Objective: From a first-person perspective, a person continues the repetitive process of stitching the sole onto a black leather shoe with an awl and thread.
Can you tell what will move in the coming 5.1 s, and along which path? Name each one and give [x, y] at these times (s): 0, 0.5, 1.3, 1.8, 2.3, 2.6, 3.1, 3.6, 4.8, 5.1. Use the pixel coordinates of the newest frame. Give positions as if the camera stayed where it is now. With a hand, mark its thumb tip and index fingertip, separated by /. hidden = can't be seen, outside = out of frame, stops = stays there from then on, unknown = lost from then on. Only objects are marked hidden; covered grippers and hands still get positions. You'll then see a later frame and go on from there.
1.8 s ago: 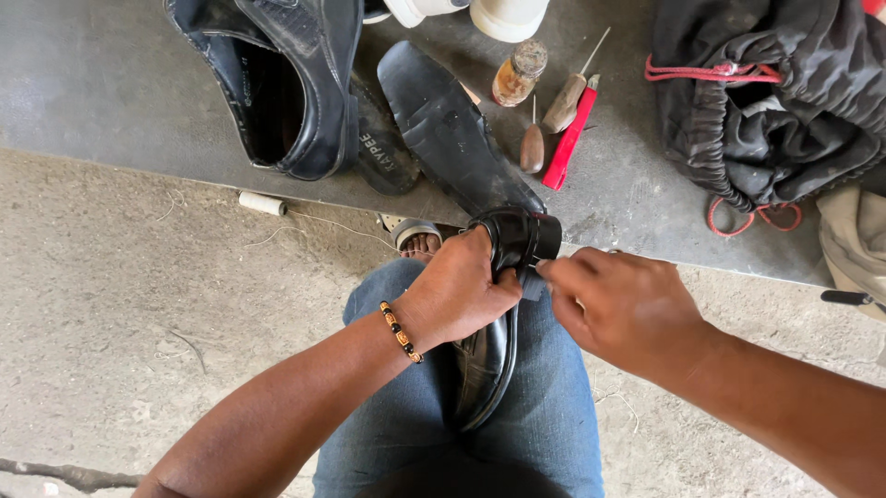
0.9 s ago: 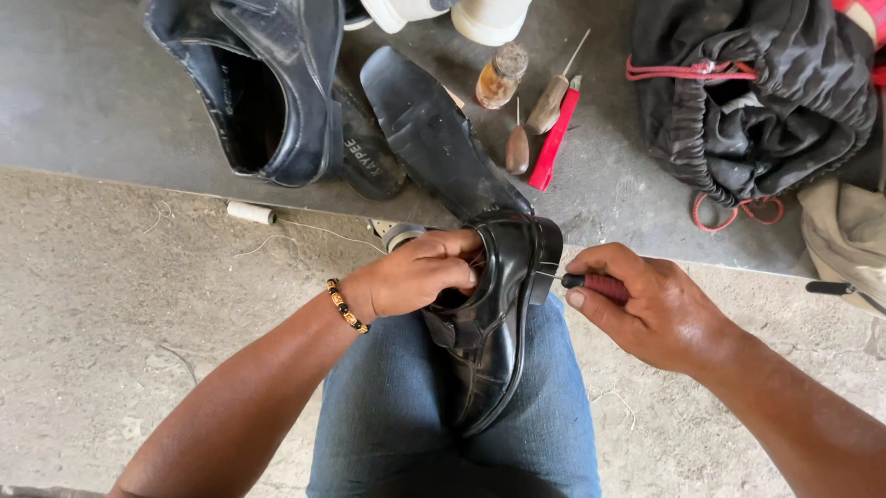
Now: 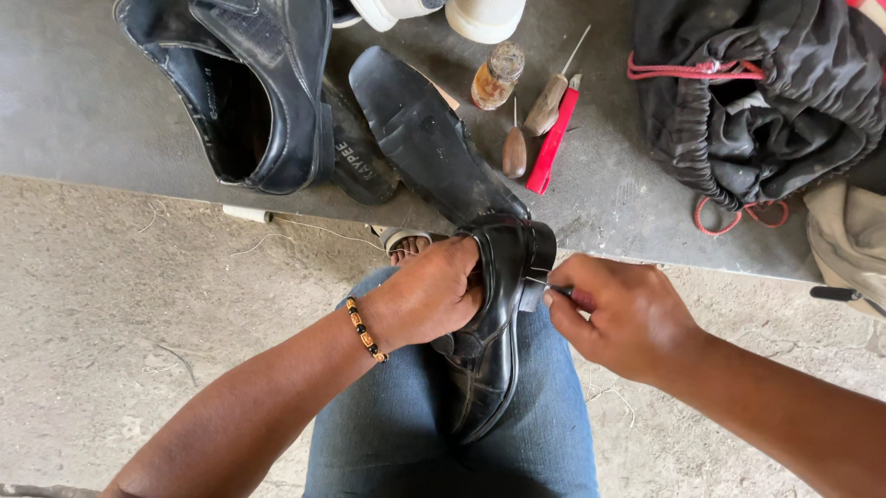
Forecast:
black leather strap shoe: [491, 321] [496, 327] [486, 352] [494, 346] [492, 344] [496, 349] [485, 327] [486, 342] [486, 342] [498, 370]
stitching awl with red and black handle: [562, 290] [573, 281] [557, 274] [550, 273] [567, 278] [599, 270] [568, 272] [575, 276] [579, 292] [669, 377]
white stitching thread: [339, 235] [335, 243] [469, 259] [326, 269] [329, 267] [336, 271] [450, 238] [429, 241] [454, 260] [658, 321]
left hand: [490, 292]/[490, 272] [468, 288]/[467, 270] [457, 285]/[456, 279] [487, 276]/[499, 265] [484, 281]/[493, 281] [495, 278]/[507, 268] [429, 260]/[436, 246] [351, 265]/[347, 237] [439, 309]/[446, 267] [527, 343]/[566, 273]
right hand: [557, 302]/[558, 297] [556, 300]/[560, 282] [553, 289]/[562, 271] [542, 296]/[560, 274] [529, 297]/[588, 275] [539, 294]/[589, 270] [514, 294]/[555, 277] [567, 292]/[568, 272] [573, 308]/[568, 287] [678, 366]/[634, 336]

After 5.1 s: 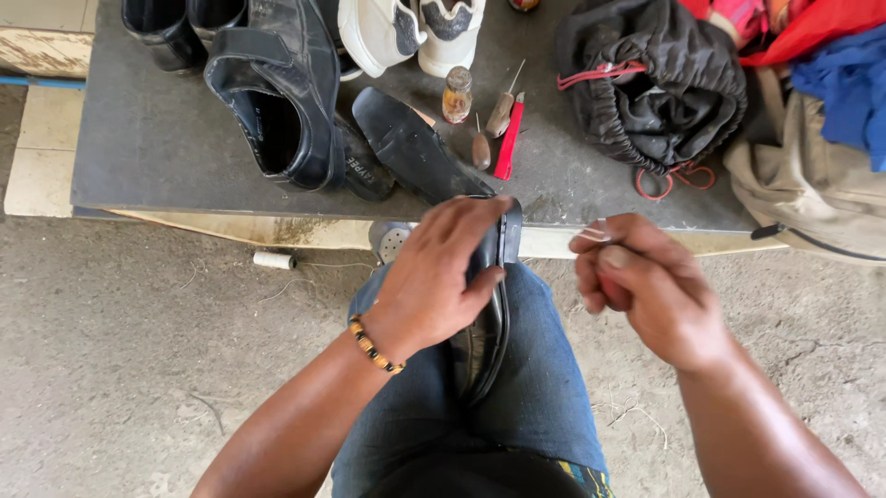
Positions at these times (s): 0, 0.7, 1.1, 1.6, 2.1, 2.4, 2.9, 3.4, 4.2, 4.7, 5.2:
stitching awl with red and black handle: [609, 277] [606, 265] [540, 257] [553, 228] [583, 274] [714, 333] [594, 255] [551, 235] [550, 231] [601, 261] [559, 246]
white stitching thread: [592, 235] [546, 240] [632, 389] [647, 370] [705, 409] [639, 242] [537, 228] [515, 218] [512, 218] [548, 229] [517, 232]
left hand: [500, 276]/[513, 202] [508, 226]/[506, 227] [501, 222]/[498, 219] [519, 230]/[515, 229] [507, 228]/[507, 227] [497, 224]/[505, 231] [508, 222]/[508, 222] [505, 228]/[505, 223] [509, 227]/[509, 218] [463, 233]/[452, 247] [454, 237]/[440, 264]
right hand: [613, 265]/[578, 251] [600, 293]/[600, 245] [528, 265]/[531, 245] [548, 243]/[547, 223] [588, 263]/[562, 259] [743, 346]/[699, 299] [562, 263]/[560, 228] [523, 237]/[525, 229] [524, 231]/[526, 222] [605, 238]/[597, 256] [518, 256]/[545, 217]

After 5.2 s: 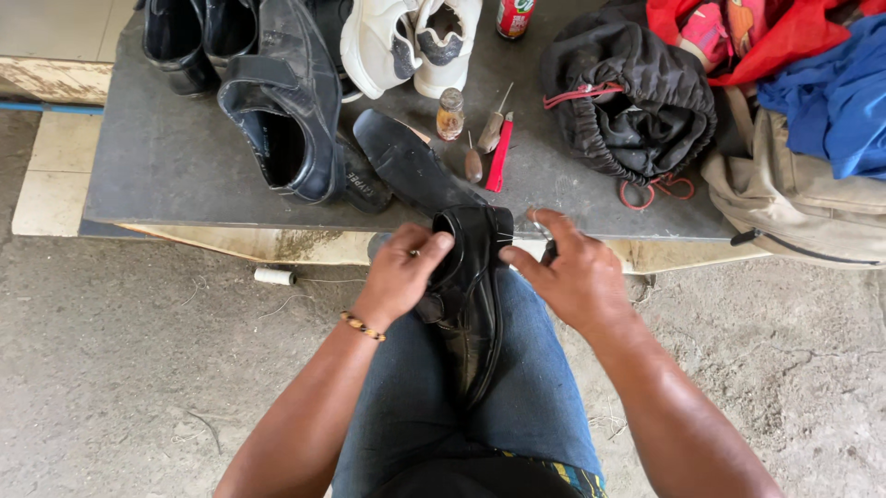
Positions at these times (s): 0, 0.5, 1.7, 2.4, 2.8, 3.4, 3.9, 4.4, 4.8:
black leather strap shoe: [471, 302] [466, 302] [466, 305] [480, 342] [492, 371] [502, 370] [553, 319] [544, 320] [534, 311]
stitching awl with red and black handle: [550, 250] [534, 252] [586, 282] [591, 333] [589, 409] [588, 406] hidden hidden hidden
white stitching thread: [509, 238] [502, 230] [402, 276] outside stops
left hand: [450, 243]/[437, 269] [446, 266]/[436, 270] [380, 260]/[368, 261] [461, 379]/[465, 371] [489, 446]/[508, 425] [491, 463]/[499, 444] [571, 480]/[588, 415] [559, 470]/[569, 432] [553, 476]/[563, 437]
right hand: [511, 261]/[536, 224] [485, 269]/[529, 267] [554, 280]/[565, 275] [566, 364]/[559, 269] [531, 464]/[551, 319] [539, 456]/[558, 325] [662, 264]/[579, 210] [647, 278]/[573, 237] [630, 292]/[575, 263]

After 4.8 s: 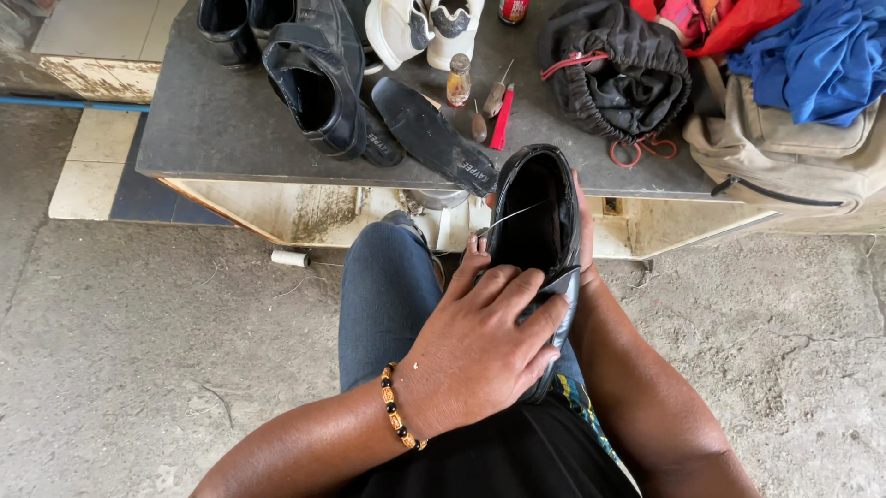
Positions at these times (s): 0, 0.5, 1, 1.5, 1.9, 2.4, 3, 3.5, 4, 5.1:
black leather strap shoe: [537, 253] [542, 259] [544, 263] [550, 275] [546, 280] [553, 272] [494, 253] [479, 261] [481, 263] [485, 269]
stitching awl with red and black handle: hidden hidden hidden hidden hidden hidden hidden [530, 219] [558, 223] [532, 210]
left hand: [553, 351]/[561, 310] [563, 364]/[573, 320] [564, 374]/[576, 328] [569, 349]/[516, 269] [566, 332]/[509, 253] [557, 330]/[531, 248] [511, 254]/[499, 234] [489, 224]/[484, 212] stops
right hand: [622, 231]/[573, 212] [616, 228]/[566, 214] [612, 231]/[562, 220] [611, 227]/[560, 219] [624, 193]/[554, 190] [629, 189]/[550, 191] [550, 206]/[555, 173] [502, 218]/[508, 212] [549, 231]/[541, 223] [528, 211]/[513, 200]

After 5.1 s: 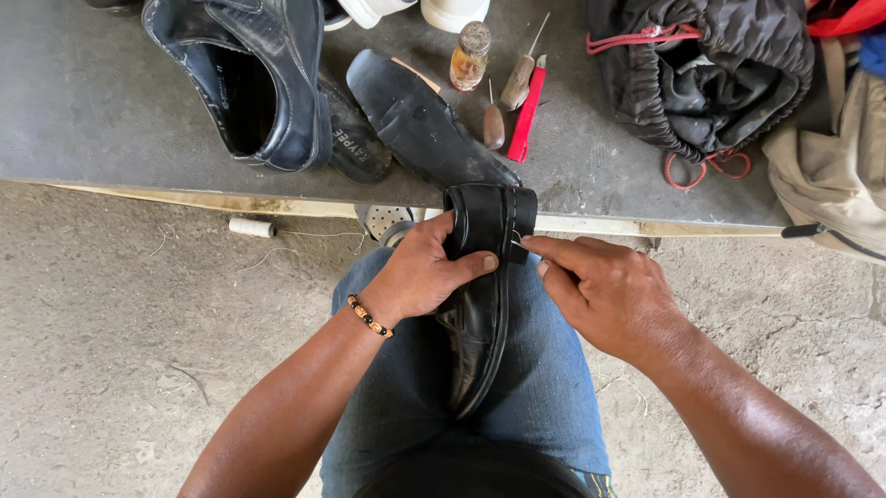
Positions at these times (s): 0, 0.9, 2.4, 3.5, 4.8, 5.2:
stitching awl with red and black handle: [551, 266] [535, 257] [542, 249] [528, 251] [551, 257] [548, 254]
left hand: [495, 265]/[492, 238] [510, 275]/[496, 238] [492, 255]/[468, 216] [491, 258]/[479, 244] [487, 270]/[496, 234] [493, 272]/[495, 234]
right hand: [547, 267]/[527, 246] [546, 262]/[536, 263] [537, 263]/[531, 255] [537, 261]/[538, 260] [541, 267]/[544, 255] [540, 264]/[547, 259]

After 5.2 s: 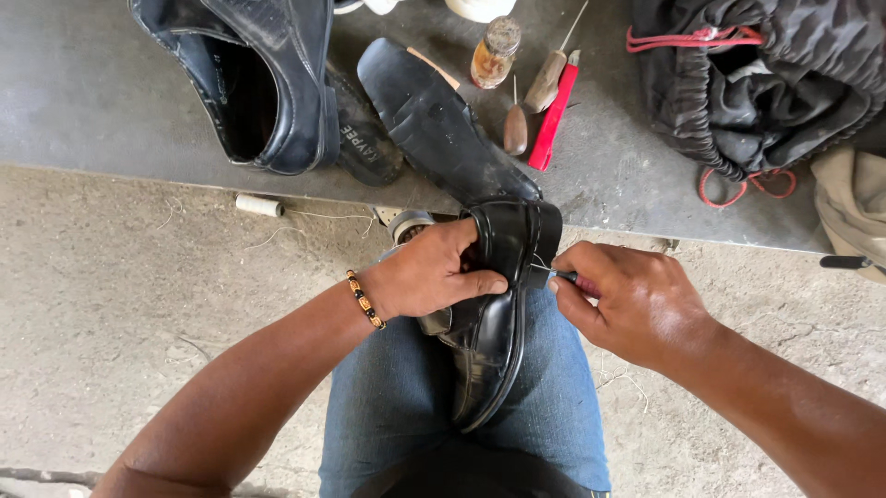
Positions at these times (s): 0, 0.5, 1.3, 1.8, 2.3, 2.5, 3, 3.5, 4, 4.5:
black leather strap shoe: [493, 310] [501, 314] [491, 324] [488, 330] [490, 331] [488, 328] [492, 332] [490, 321] [485, 321] [492, 325]
stitching awl with red and black handle: [568, 277] [556, 281] [555, 259] [551, 267] [548, 266] [546, 264] [598, 256] [569, 272] stops
white stitching thread: [332, 216] [332, 216] [467, 233] [455, 230] [336, 258] [336, 255] [338, 261] [330, 252] [397, 251] [339, 278]
left hand: [507, 291]/[511, 248] [526, 303]/[498, 273] [457, 266]/[459, 263] [426, 250]/[436, 254] [485, 273]/[506, 253] [468, 276]/[487, 262] [487, 269]/[503, 261] [460, 263]/[461, 243] [310, 249]/[314, 232] [484, 307]/[466, 278]
right hand: [558, 286]/[566, 281] [548, 289]/[562, 285] [550, 281]/[563, 262] [538, 286]/[559, 267] [539, 288]/[555, 269] [538, 288]/[554, 266] [534, 293]/[600, 255] [520, 298]/[559, 274] [546, 287]/[556, 271] [565, 287]/[561, 265]

